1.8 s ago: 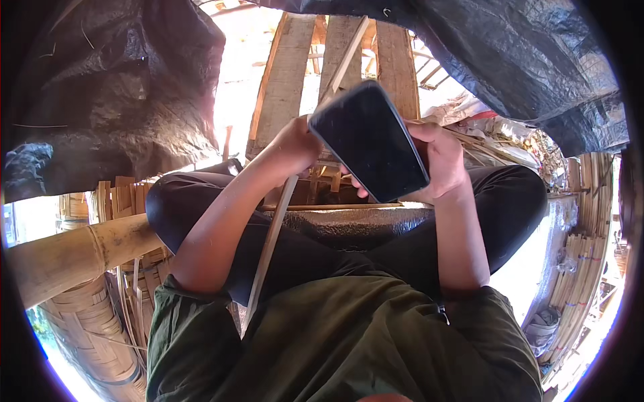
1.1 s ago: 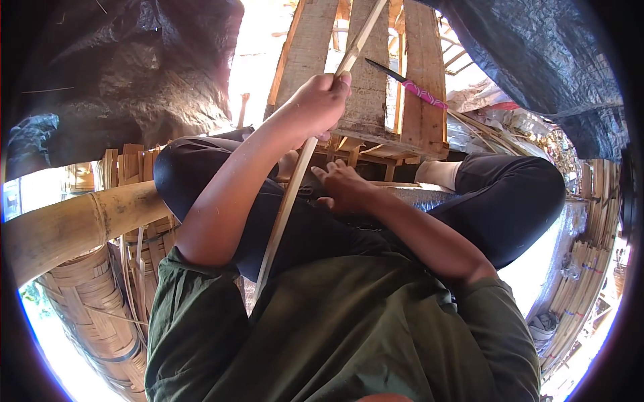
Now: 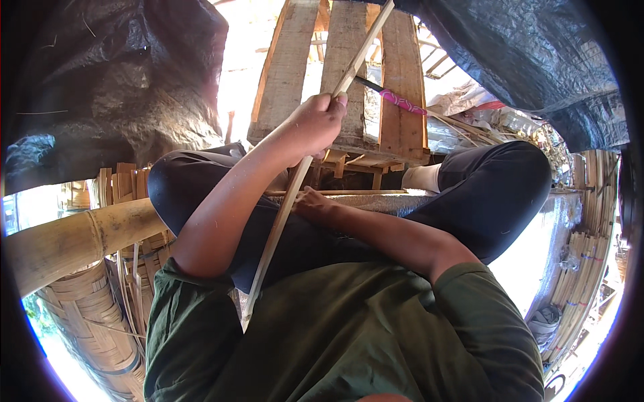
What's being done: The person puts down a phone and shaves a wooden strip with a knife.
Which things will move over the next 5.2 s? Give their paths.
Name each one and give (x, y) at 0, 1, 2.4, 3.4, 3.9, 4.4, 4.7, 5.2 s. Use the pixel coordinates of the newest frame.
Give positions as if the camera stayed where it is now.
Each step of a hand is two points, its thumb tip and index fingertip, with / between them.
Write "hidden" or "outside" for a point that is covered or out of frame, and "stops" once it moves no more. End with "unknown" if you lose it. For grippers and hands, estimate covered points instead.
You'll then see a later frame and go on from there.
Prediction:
black smartphone: hidden hidden (316, 194) (315, 199) (314, 200) (305, 187) hidden hidden
right hand: (297, 212)/(290, 208) (293, 210)/(281, 201) (315, 175)/(305, 186) (307, 193)/(299, 195) (308, 191)/(297, 190) (301, 206)/(303, 181) (303, 213)/(296, 193) (304, 213)/(306, 207)

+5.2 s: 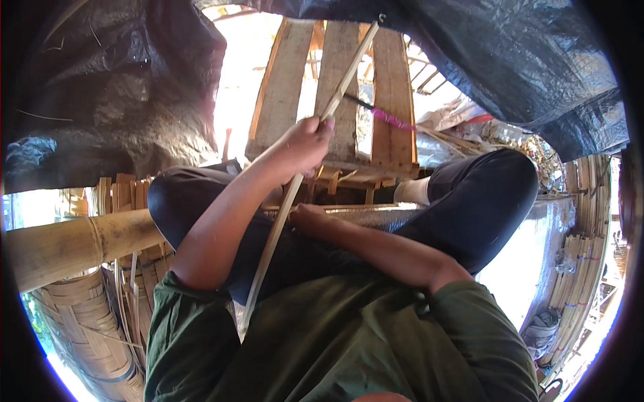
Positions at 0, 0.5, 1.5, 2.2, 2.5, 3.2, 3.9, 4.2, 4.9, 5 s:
long thin bamboo strip: (296, 182) (308, 175) (316, 140) (348, 145) (348, 126) (338, 140) (345, 134) (344, 138) stops
knife with pink handle: (377, 113) (376, 113) (455, 69) (424, 76) (419, 72) (391, 108) (380, 102) (391, 93) (384, 106) (401, 85)
left hand: (334, 121)/(326, 139) (339, 117)/(333, 126) (341, 84)/(354, 111) (368, 120)/(365, 143) (368, 110)/(364, 131) (354, 131)/(344, 143) (358, 122)/(344, 140) (355, 125)/(343, 146) (355, 128)/(342, 152) (354, 128)/(343, 153)
right hand: (297, 228)/(299, 223) (402, 136)/(404, 130) (466, 88)/(458, 85) (419, 86)/(419, 65) (419, 74)/(414, 65) (393, 108)/(399, 110) (383, 106)/(394, 107) (387, 102)/(399, 105) (385, 102)/(397, 106) (394, 94)/(406, 97)

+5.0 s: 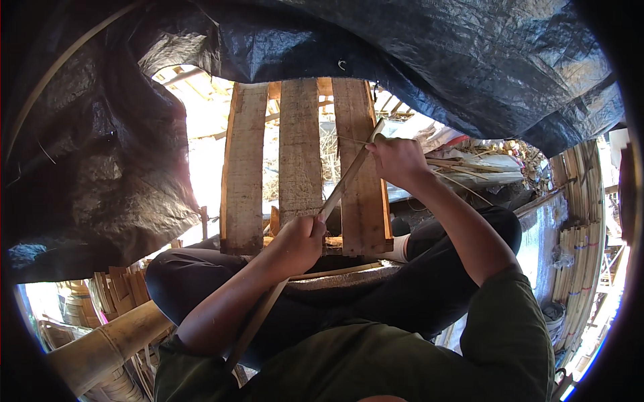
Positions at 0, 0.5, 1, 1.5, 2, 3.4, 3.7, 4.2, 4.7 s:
knife with pink handle: (370, 145) (355, 168) (383, 131) (383, 137) (361, 167) (379, 145) (382, 141) (358, 178) (376, 165)
left hand: (323, 217)/(316, 240) (323, 219)/(318, 238) (323, 221)/(319, 238) (315, 221)/(309, 245) (323, 218)/(319, 240) (322, 220)/(322, 246) (321, 217)/(321, 243) (324, 225)/(322, 239) (335, 217)/(322, 229)
right hand: (364, 158)/(377, 157) (365, 166)/(369, 159) (382, 142)/(389, 140) (381, 149)/(387, 149) (367, 170)/(372, 164) (375, 157)/(375, 150) (384, 154)/(380, 143) (364, 187)/(368, 178) (379, 172)/(388, 173)

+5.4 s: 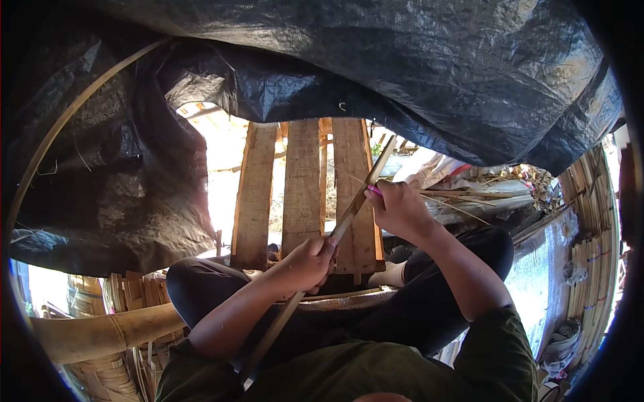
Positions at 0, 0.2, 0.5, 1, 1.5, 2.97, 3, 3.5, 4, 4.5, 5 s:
long thin bamboo strip: (324, 251) (327, 257) (332, 246) (333, 237) (328, 242) (314, 264) (315, 265) (313, 266) (318, 261) (315, 249) (312, 253)
knife with pink handle: (371, 188) (370, 190) (367, 188) (367, 194) (343, 229) (344, 222) (344, 226) (351, 209) (356, 191) (344, 218) (356, 191)
left hand: (336, 240)/(335, 260) (336, 249)/(330, 267) (340, 236)/(341, 258) (338, 231)/(339, 247) (329, 235)/(333, 257) (322, 245)/(319, 275) (322, 246)/(319, 276) (319, 246)/(317, 274) (326, 246)/(335, 270) (324, 241)/(320, 256) (325, 240)/(322, 261)
right hand: (369, 192)/(380, 201) (359, 194)/(372, 212) (352, 192)/(357, 212) (363, 202)/(370, 206) (358, 221)/(364, 223) (354, 213)/(368, 225) (355, 209)/(370, 222) (361, 196)/(376, 208) (359, 195)/(369, 201) (352, 223)/(361, 219) (350, 200)/(367, 211)

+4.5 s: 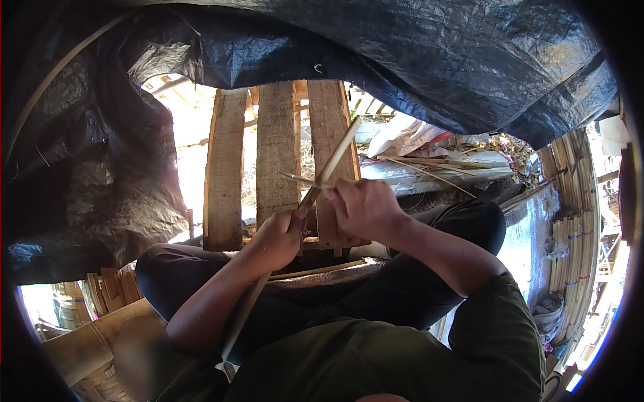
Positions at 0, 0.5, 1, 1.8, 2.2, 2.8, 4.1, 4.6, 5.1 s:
knife with pink handle: (324, 186) (336, 156) (326, 179) (323, 180) (334, 161) (338, 151) (353, 136) (369, 118) (325, 189)
right hand: (333, 192)/(343, 187) (330, 166)/(348, 177) (326, 180)/(342, 183) (323, 175)/(343, 179) (329, 167)/(349, 173) (337, 155)/(355, 163) (354, 141)/(364, 143) (365, 125)/(378, 132) (330, 186)/(345, 192)

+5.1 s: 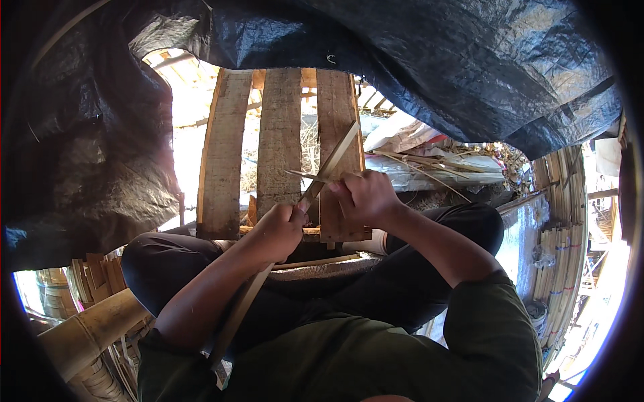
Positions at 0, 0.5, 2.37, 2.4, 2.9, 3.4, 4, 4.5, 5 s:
long thin bamboo strip: (293, 220) (297, 225) (296, 219) (297, 218) (294, 220) (295, 223) (282, 225) (264, 253) (223, 237)
knife with pink handle: (330, 182) (339, 166) (333, 168) (333, 167) (329, 173) (353, 137) (352, 124) (336, 144) (302, 183)
left hand: (307, 202)/(301, 225) (311, 210)/(303, 233) (313, 197)/(306, 225) (314, 196)/(307, 224) (307, 203)/(302, 231) (308, 207)/(303, 230) (296, 205)/(290, 233) (276, 232)/(273, 258) (233, 199)/(243, 228)
right hand: (336, 179)/(351, 186) (334, 166)/(355, 178) (331, 171)/(352, 178) (332, 170)/(352, 177) (333, 167)/(354, 178) (345, 137)/(362, 150) (348, 126)/(362, 140) (328, 149)/(350, 159) (307, 188)/(318, 179)

